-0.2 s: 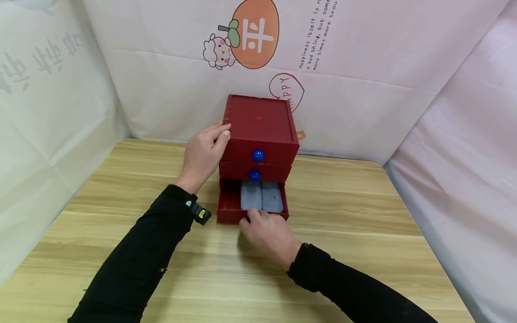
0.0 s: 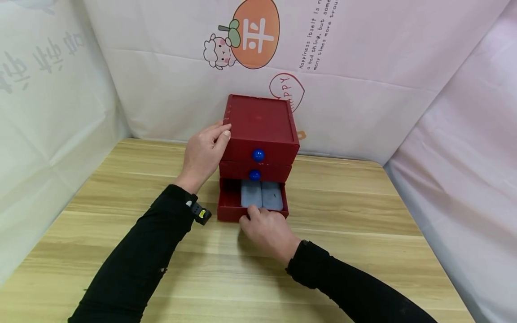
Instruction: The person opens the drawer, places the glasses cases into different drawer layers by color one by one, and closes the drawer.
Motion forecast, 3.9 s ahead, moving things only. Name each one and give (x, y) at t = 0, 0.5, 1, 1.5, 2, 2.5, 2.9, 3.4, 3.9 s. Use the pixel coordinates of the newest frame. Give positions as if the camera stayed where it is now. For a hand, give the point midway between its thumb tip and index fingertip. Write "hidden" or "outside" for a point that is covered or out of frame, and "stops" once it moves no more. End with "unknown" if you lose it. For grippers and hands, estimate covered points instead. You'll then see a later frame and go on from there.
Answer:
red plastic drawer: (238, 214) (239, 207) (239, 202) (239, 196) (239, 191) (240, 189) stops
right hand: (257, 222) (258, 216) (256, 211) (256, 207) (256, 202) (256, 199) (255, 195) (254, 195) (251, 197)

